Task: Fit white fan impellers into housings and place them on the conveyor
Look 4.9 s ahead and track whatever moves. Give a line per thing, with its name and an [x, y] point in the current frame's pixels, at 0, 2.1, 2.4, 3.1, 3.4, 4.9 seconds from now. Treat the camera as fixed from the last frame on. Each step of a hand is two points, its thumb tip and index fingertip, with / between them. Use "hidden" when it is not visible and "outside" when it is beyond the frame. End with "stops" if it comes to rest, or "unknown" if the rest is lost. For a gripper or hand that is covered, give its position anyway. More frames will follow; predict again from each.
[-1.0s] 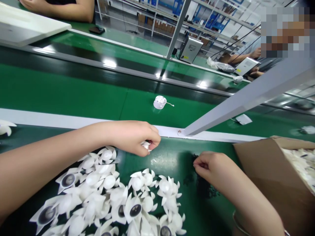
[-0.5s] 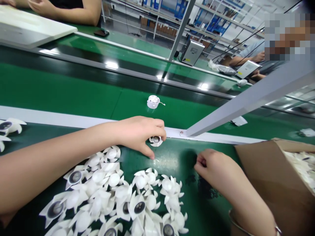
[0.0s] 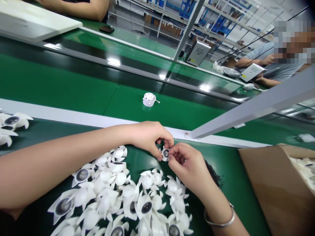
white round fan housing with wire: [240, 125] [232, 159] [170, 152] [178, 148] [178, 148] [175, 149]
left hand: [159, 160]/[171, 150] [160, 163]/[171, 147] [169, 152]/[169, 144] [164, 155]/[169, 143] [168, 152]/[168, 144] [175, 142]/[166, 140]
right hand: [171, 156]/[170, 158] [234, 165]/[232, 147] [176, 162]/[173, 155] [185, 157]/[185, 151] [180, 154]/[183, 153] [178, 158]/[178, 150]

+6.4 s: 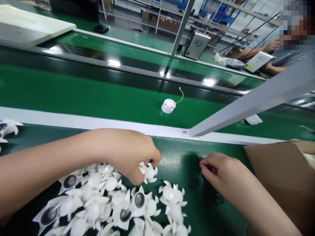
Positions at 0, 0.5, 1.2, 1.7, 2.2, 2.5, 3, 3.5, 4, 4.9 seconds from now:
white fan impeller: [149, 172] [158, 139] [163, 162] [162, 163] [163, 162] [163, 162] [161, 163] [163, 159] hidden hidden
white fan impeller: [142, 169] [142, 169] [142, 169] [142, 169] [142, 169] [142, 169] [142, 169] [142, 169] [142, 169] [148, 166]
white round fan housing with wire: [253, 120] [253, 120] [253, 120] [253, 120] [253, 120] [253, 120] [209, 114] [192, 128] [159, 154] [161, 101]
left hand: [139, 178]/[155, 171] [159, 144]/[166, 146] [156, 161]/[166, 151] [158, 165]/[166, 158] [159, 164]/[168, 157] [158, 165]/[168, 158] [157, 166]/[167, 158] [157, 163]/[166, 155] [169, 157]/[164, 149] [143, 172]/[158, 167]
right hand: [202, 164]/[200, 168] [203, 164]/[207, 176] [169, 159]/[169, 164] [169, 163]/[167, 166] [168, 172]/[163, 165] [222, 143]/[222, 144] [210, 120]/[207, 114] unknown

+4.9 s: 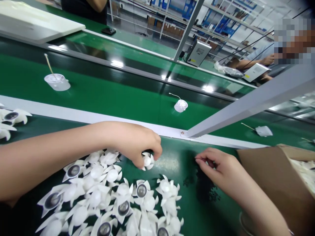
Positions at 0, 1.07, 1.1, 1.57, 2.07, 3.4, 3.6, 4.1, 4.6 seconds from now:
white fan impeller: [147, 161] [159, 151] [160, 152] [160, 160] [161, 160] [160, 158] [160, 158] hidden hidden
white round fan housing with wire: [264, 131] [264, 131] [264, 131] [264, 131] [264, 131] [184, 152] [170, 156] [160, 156] [161, 157]
left hand: [142, 166]/[156, 162] [155, 161]/[165, 147] [155, 161]/[164, 148] [155, 162]/[161, 156] [155, 161]/[162, 156] [165, 154]/[165, 147] [169, 142]/[163, 142] [166, 156]/[163, 146] [164, 152]/[160, 146]
right hand: [198, 160]/[195, 163] [192, 171]/[191, 177] [190, 169]/[189, 175] [167, 160]/[164, 165] [162, 167]/[161, 167] unknown

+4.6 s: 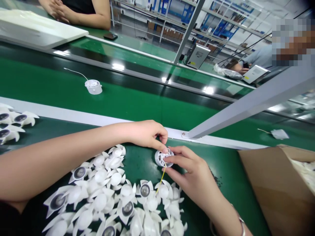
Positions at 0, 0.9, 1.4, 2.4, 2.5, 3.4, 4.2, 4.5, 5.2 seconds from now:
white fan impeller: [117, 151] [122, 156] [136, 156] [160, 158] [160, 158] [158, 158] [159, 158] [159, 158] [161, 157]
white round fan housing with wire: [164, 157] [136, 114] stops
white round fan housing with wire: [280, 134] [280, 134] [280, 134] [280, 134] [280, 134] [280, 134] [236, 126] [230, 125] [279, 132]
left hand: [167, 152]/[163, 147] [121, 153]/[131, 147] [150, 141]/[153, 143] [156, 170]/[175, 158] [155, 169]/[176, 155] [154, 169]/[179, 150] [155, 168]/[175, 154] [156, 172]/[175, 155] [157, 170]/[176, 152]
right hand: [168, 167]/[164, 163] [197, 163]/[195, 168] [196, 179]/[195, 188] [177, 165]/[175, 170] [171, 164]/[169, 167] [169, 163]/[164, 160] [221, 124]/[250, 124] [220, 124]/[232, 120] [283, 137]/[293, 132]

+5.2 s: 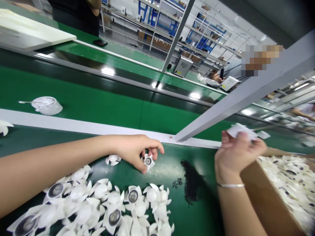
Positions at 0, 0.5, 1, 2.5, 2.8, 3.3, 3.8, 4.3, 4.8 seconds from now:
white fan impeller: [113, 159] [113, 159] [113, 159] [152, 151] [149, 158] [150, 161] stops
white round fan housing with wire: [242, 133] [154, 150] [143, 159] [67, 99] stops
left hand: [145, 174]/[163, 156] [156, 151]/[163, 147] [150, 166]/[158, 150] [152, 152]/[158, 150] [147, 164]/[157, 155] [145, 172]/[160, 159] [144, 175]/[156, 159] stops
right hand: [245, 137]/[252, 132] [161, 162]/[164, 157] [153, 170]/[148, 166] [186, 177]/[185, 186] [185, 177]/[183, 184] [158, 167]/[155, 169] [154, 162]/[153, 166] [182, 157]/[179, 157] [206, 138]/[206, 137]

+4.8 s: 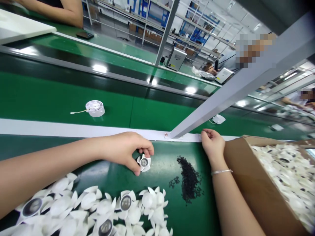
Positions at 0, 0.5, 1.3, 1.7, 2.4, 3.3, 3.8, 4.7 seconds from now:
white fan impeller: [125, 203] [125, 203] [125, 203] [125, 203] [125, 203] [125, 203] [125, 203] [134, 180]
white round fan housing with wire: [219, 119] [219, 119] [214, 123] [213, 124] [159, 164] [136, 164] [138, 162] [141, 113]
left hand: [137, 176]/[151, 158] [137, 177]/[151, 157] [138, 180]/[151, 157] [137, 179]/[152, 158] [136, 178]/[153, 154] [141, 166]/[155, 139] [140, 160]/[144, 136] [128, 184]/[135, 178]
right hand: [202, 132]/[202, 132] [198, 121]/[200, 120] [196, 125]/[201, 119] [207, 123]/[214, 120] [191, 161]/[179, 151] [145, 154]/[142, 144] [145, 150]/[143, 142] [181, 178]/[176, 184]

